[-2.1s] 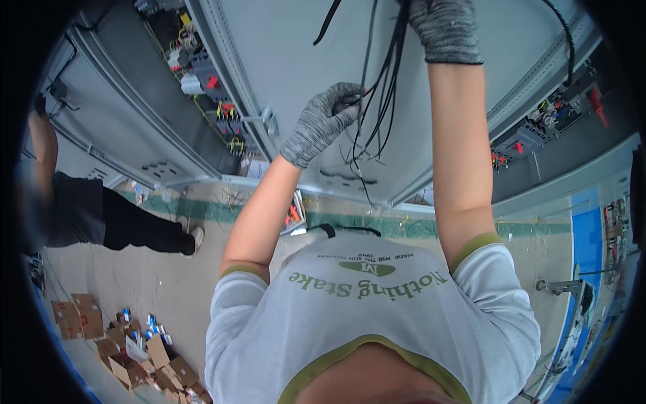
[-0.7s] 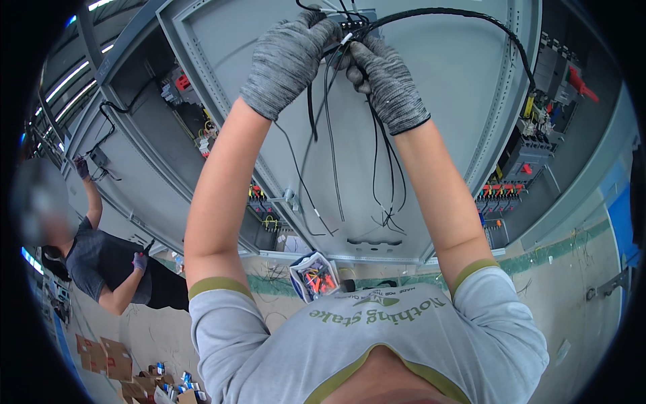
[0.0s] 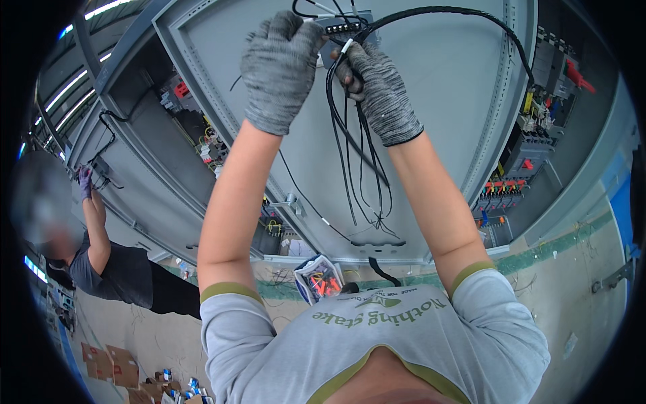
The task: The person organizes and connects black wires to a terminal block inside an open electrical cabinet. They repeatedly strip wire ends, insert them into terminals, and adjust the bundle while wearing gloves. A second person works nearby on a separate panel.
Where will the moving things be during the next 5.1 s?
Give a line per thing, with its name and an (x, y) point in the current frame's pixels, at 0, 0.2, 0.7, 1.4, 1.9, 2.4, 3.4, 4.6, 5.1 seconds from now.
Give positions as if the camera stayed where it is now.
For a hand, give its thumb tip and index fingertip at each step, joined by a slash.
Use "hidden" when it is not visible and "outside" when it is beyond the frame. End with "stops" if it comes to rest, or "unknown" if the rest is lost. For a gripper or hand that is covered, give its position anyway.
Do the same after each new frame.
black wire bundle: (335, 76) (332, 78) (349, 78) (344, 61) (326, 69) (342, 80) (335, 127) (335, 93) (345, 153)
black spiral cable wrap: (358, 149) (340, 133) (357, 153) (397, 111) (372, 113) (302, 77) (299, 127) (285, 114) (312, 152)
left hand: (316, 30)/(317, 22) (322, 62)/(316, 56) (347, 76)/(346, 71) (346, 56)/(348, 54) (333, 41)/(341, 37) (347, 43)/(350, 39) (332, 60)/(326, 49) (327, 81)/(319, 65) (317, 63)/(319, 59)
right hand: (349, 45)/(335, 54) (345, 46)/(336, 56) (345, 46)/(334, 55) (358, 49)/(355, 55) (342, 47)/(337, 52) (346, 65)/(338, 59) (341, 37)/(338, 37) (341, 46)/(340, 42) (351, 34)/(339, 35)

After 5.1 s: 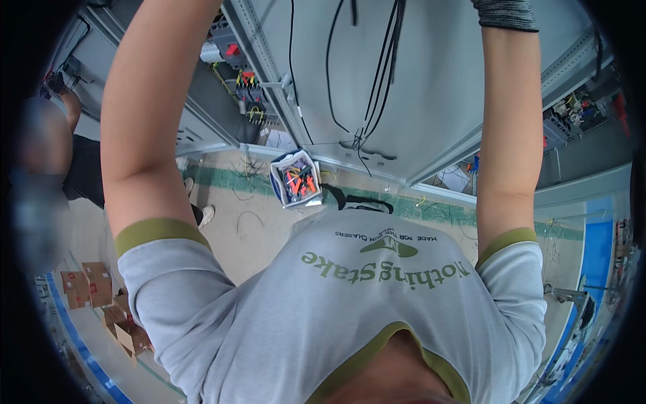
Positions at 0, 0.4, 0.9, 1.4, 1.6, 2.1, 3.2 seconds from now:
black wire bundle: (394, 30) (404, 39) outside outside outside outside outside
black spiral cable wrap: (354, 12) outside outside outside outside hidden outside

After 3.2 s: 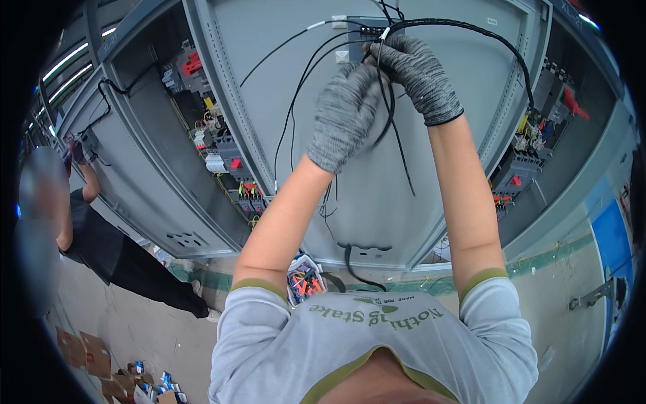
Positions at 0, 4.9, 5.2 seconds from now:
black wire bundle: (376, 63) (358, 161) (358, 157)
black spiral cable wrap: (389, 116) hidden (395, 138)
left hand: (377, 84)/(380, 78) (327, 243)/(332, 237) (316, 242)/(323, 239)

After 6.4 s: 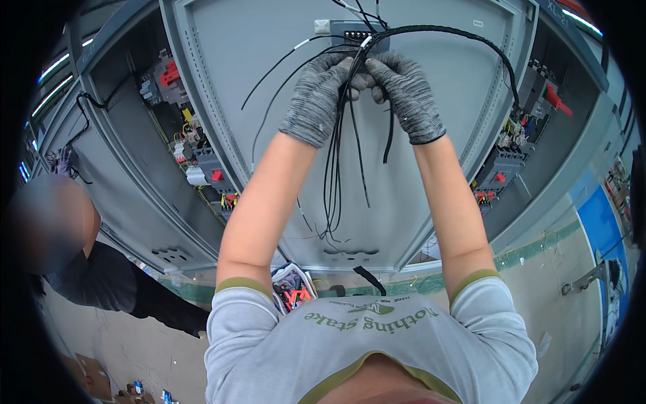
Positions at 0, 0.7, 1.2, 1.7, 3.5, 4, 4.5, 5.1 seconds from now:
black wire bundle: (348, 81) (339, 84) (351, 79) (349, 76) (342, 101) (341, 92) (336, 111) (341, 112)
black spiral cable wrap: (390, 131) (307, 106) (349, 142) (365, 128) (322, 129) (357, 139) (338, 171) (352, 179)
left hand: (353, 59)/(360, 61) (349, 58)/(341, 51) (345, 74)/(341, 69) (343, 73)/(351, 74) (342, 87)/(341, 81) (335, 110)/(336, 98) (333, 103)/(345, 102) (341, 145)/(338, 131)
right hand: (369, 61)/(364, 68) (359, 57)/(351, 69) (349, 63)/(345, 63) (354, 80)/(345, 81) (344, 91)/(339, 89) (342, 96)/(336, 95) (327, 112)/(317, 112) (343, 112)/(336, 112)

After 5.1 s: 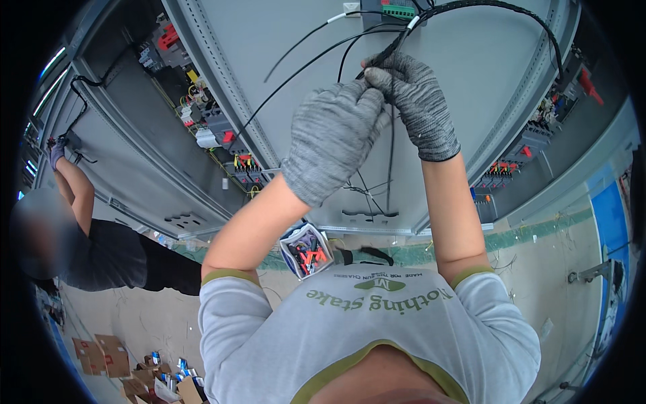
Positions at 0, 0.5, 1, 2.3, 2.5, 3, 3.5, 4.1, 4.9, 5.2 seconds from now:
black wire bundle: (373, 65) (376, 75) (379, 63) (377, 61) (358, 78) (368, 75) (359, 89) (365, 86) (363, 99) (363, 91)
black spiral cable wrap: (384, 142) (399, 151) (386, 157) (378, 130) (377, 125) (388, 168) (373, 145) (389, 141) (382, 163) (375, 164)
left hand: (373, 103)/(370, 87) (358, 91)/(358, 80) (355, 89)/(356, 82) (363, 89)/(351, 77) (361, 112)/(355, 100) (352, 97)/(359, 78) (356, 88)/(365, 79) (357, 122)/(352, 105) (356, 111)/(358, 109) (358, 101)/(358, 95)
right hand: (375, 65)/(366, 65) (381, 77)/(371, 72) (377, 74)/(367, 69) (367, 69)/(359, 83) (365, 79)/(358, 79) (373, 91)/(368, 96) (358, 87)/(346, 82) (364, 92)/(358, 93) (373, 93)/(367, 94) (371, 96)/(366, 95)

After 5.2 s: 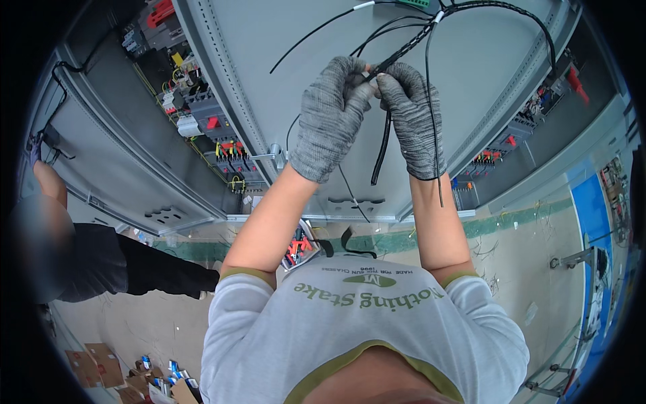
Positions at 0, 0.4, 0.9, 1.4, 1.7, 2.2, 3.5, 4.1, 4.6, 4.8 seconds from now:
black wire bundle: (373, 73) (377, 81) (378, 71) (364, 87) (363, 102) (363, 97) (356, 113) (371, 124) (362, 138) (366, 138)
black spiral cable wrap: (384, 146) (383, 154) (384, 157) (386, 161) (371, 150) (377, 150) (368, 164) (378, 170) (387, 176) (390, 179)
left hand: (369, 81)/(369, 76) (373, 82)/(381, 77) (366, 115)/(357, 102) (357, 96)/(363, 88) (367, 98)/(376, 95) (360, 128)/(354, 118) (346, 127)/(345, 114) (356, 129)/(358, 118) (345, 151)/(342, 141) (357, 154)/(353, 150)
right hand: (382, 78)/(375, 76) (373, 85)/(362, 90) (372, 79)/(363, 84) (372, 102)/(367, 100) (358, 102)/(348, 97) (362, 102)/(359, 103) (360, 119)/(355, 115) (356, 130)/(349, 124) (367, 140)/(356, 136) (370, 144)/(359, 139)

